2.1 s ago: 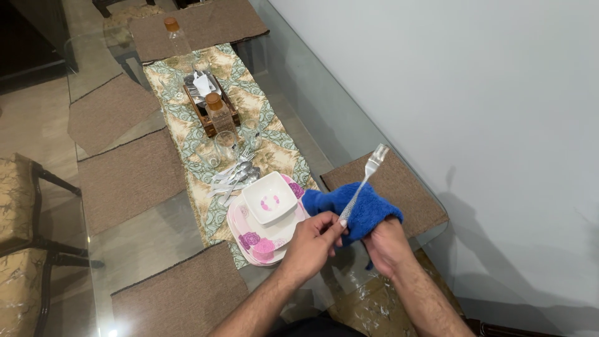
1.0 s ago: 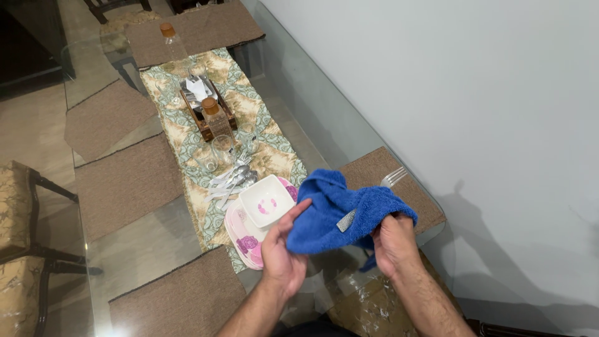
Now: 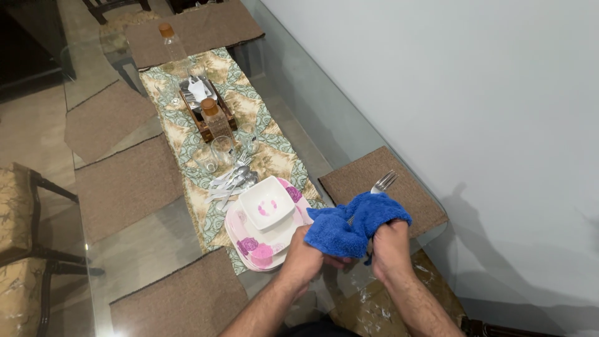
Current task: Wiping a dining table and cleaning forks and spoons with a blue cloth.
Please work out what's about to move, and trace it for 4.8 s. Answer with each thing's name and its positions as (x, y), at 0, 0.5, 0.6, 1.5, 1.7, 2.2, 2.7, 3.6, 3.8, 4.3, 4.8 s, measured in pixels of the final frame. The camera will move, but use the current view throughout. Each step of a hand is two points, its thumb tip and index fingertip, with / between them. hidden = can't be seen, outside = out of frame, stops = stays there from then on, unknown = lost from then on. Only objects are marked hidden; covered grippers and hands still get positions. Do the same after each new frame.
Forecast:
blue cloth: (356, 225) (339, 225) (338, 227) (351, 211) (348, 214) (357, 211) (351, 215) (352, 217) (350, 220) (354, 214) (356, 217)
steel fork: (376, 190) (360, 188) (355, 190) (360, 199) (361, 201) (344, 220) (338, 211) (350, 199) (349, 202) (354, 199) (355, 201)
left hand: (336, 233)/(348, 238) (328, 229)/(333, 228) (325, 230)/(331, 228) (326, 241)/(333, 241) (317, 237)/(324, 233) (323, 236)/(328, 232) (315, 232)/(319, 229) (316, 229)/(320, 227) (317, 227)/(320, 232) (319, 235)/(321, 231) (318, 229)/(318, 230)
right hand: (368, 211)/(366, 210) (347, 223)/(342, 216) (346, 224)/(342, 219) (371, 201)/(363, 204) (368, 206)/(363, 206) (384, 195)/(377, 199) (379, 195)/(376, 196) (381, 197)/(379, 194) (369, 202)/(367, 198) (381, 191)/(379, 189) (390, 199)/(387, 195)

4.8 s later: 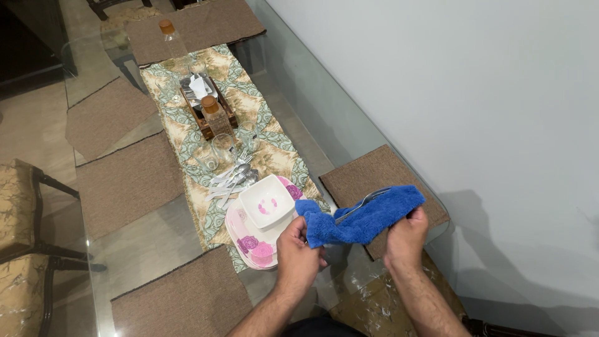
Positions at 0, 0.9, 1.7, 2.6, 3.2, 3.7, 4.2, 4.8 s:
blue cloth: (360, 219) (342, 220) (356, 203) (347, 207) (343, 217) (352, 208) (344, 219) (354, 216)
steel fork: (359, 203) (342, 210) hidden (349, 198) (349, 199) (348, 191) (350, 198) (354, 199)
left hand: (322, 231)/(322, 232) (313, 225)/(314, 228) (319, 203)/(321, 203) (318, 211)/(316, 217) (310, 219)/(314, 215) (305, 219)/(308, 217) (307, 222)/(312, 221) (306, 232)/(309, 227)
right hand: (395, 200)/(393, 196) (372, 203)/(365, 203) (394, 192)/(388, 193) (388, 188)/(381, 188) (372, 192)/(366, 192) (393, 185)/(388, 185) (377, 193)/(370, 195) (398, 191)/(392, 188)

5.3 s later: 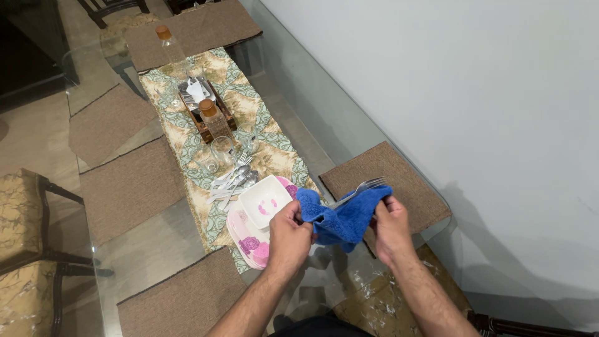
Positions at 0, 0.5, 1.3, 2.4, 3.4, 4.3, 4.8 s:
blue cloth: (343, 217) (351, 216) (347, 218) (333, 226) (385, 232) (431, 212) (418, 212)
steel fork: (351, 195) (354, 196) (348, 199) (350, 184) (426, 180) (432, 164) (402, 171)
left hand: (311, 218)/(315, 218) (312, 226)/(314, 225) (314, 226)/(317, 224) (321, 222)/(325, 217) (361, 231)/(360, 213) (429, 220)/(430, 210) (414, 205)/(416, 202)
right hand: (374, 195)/(367, 196) (384, 189)/(379, 189) (377, 190)/(370, 190) (342, 210)/(334, 207) (422, 207)/(413, 199) (441, 190)/(435, 186) (415, 189)/(411, 188)

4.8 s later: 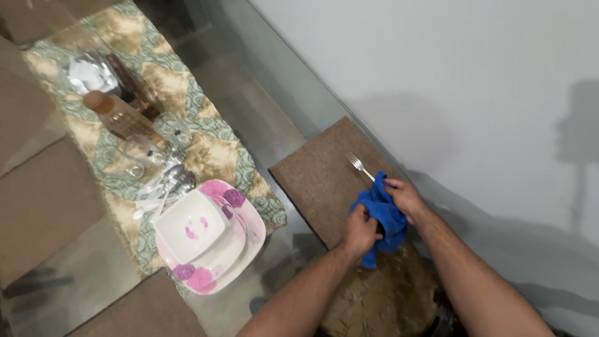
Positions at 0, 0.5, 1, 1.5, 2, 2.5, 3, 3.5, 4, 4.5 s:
blue cloth: (382, 217) (385, 221) (389, 216) (398, 214) (403, 237) (286, 294) outside (252, 318) (275, 279) hidden
steel fork: (366, 172) (375, 171) (326, 126) stops
left hand: (376, 215)/(379, 210) (375, 216)/(378, 210) (383, 209)/(384, 203) (386, 209)/(385, 207) (379, 248)/(379, 243) outside outside (158, 260)/(169, 257) (178, 187)/(175, 179) (188, 182)/(193, 178)
right hand: (383, 186)/(379, 182) (390, 186)/(389, 184) (404, 185)/(409, 183) (426, 196)/(428, 191) (433, 222)/(431, 209) (334, 277)/(317, 265) outside/(215, 333) (268, 285)/(252, 280) (298, 255)/(278, 256) unknown

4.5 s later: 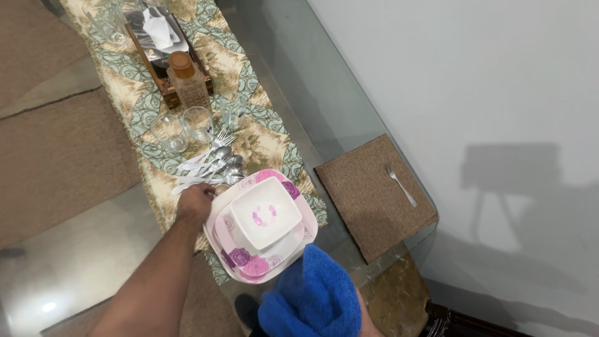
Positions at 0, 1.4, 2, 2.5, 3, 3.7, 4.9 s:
blue cloth: hidden (313, 308) (315, 307) (321, 304) (319, 305) (314, 306) (343, 295)
steel spoon: hidden hidden hidden (197, 177) (197, 177) (187, 179) (282, 263)
steel utensil with flat handle: hidden hidden (195, 191) (180, 199) (192, 199) (172, 215) (172, 215)
left hand: (210, 196)/(214, 191) (193, 188)/(180, 186) (185, 192)/(181, 188) (170, 210)/(169, 207) (175, 210)/(173, 209) (175, 189)/(161, 179) (258, 272)/(264, 258)

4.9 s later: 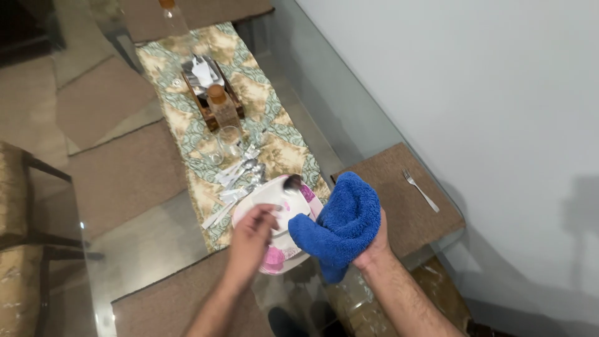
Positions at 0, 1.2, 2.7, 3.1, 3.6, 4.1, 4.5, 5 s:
blue cloth: (339, 225) (347, 248) (352, 235) (345, 233) (341, 234) (349, 218) (342, 228) (354, 215)
steel spoon: (280, 194) (347, 235) (348, 243) (344, 222) (341, 212) (344, 229) (341, 220) (350, 218)
left hand: (270, 217)/(276, 208) (345, 249)/(338, 256) (343, 247)/(338, 251) (336, 239)/(332, 243) (337, 235)/(334, 240) (341, 238)/(338, 245) (335, 234)/(333, 239) (338, 239)/(335, 248)
right hand: (362, 191)/(348, 193) (355, 204)/(346, 196) (360, 199)/(352, 194) (352, 202)/(344, 191) (346, 203)/(338, 199) (356, 188)/(350, 182) (347, 197)/(342, 189) (361, 187)/(357, 177)

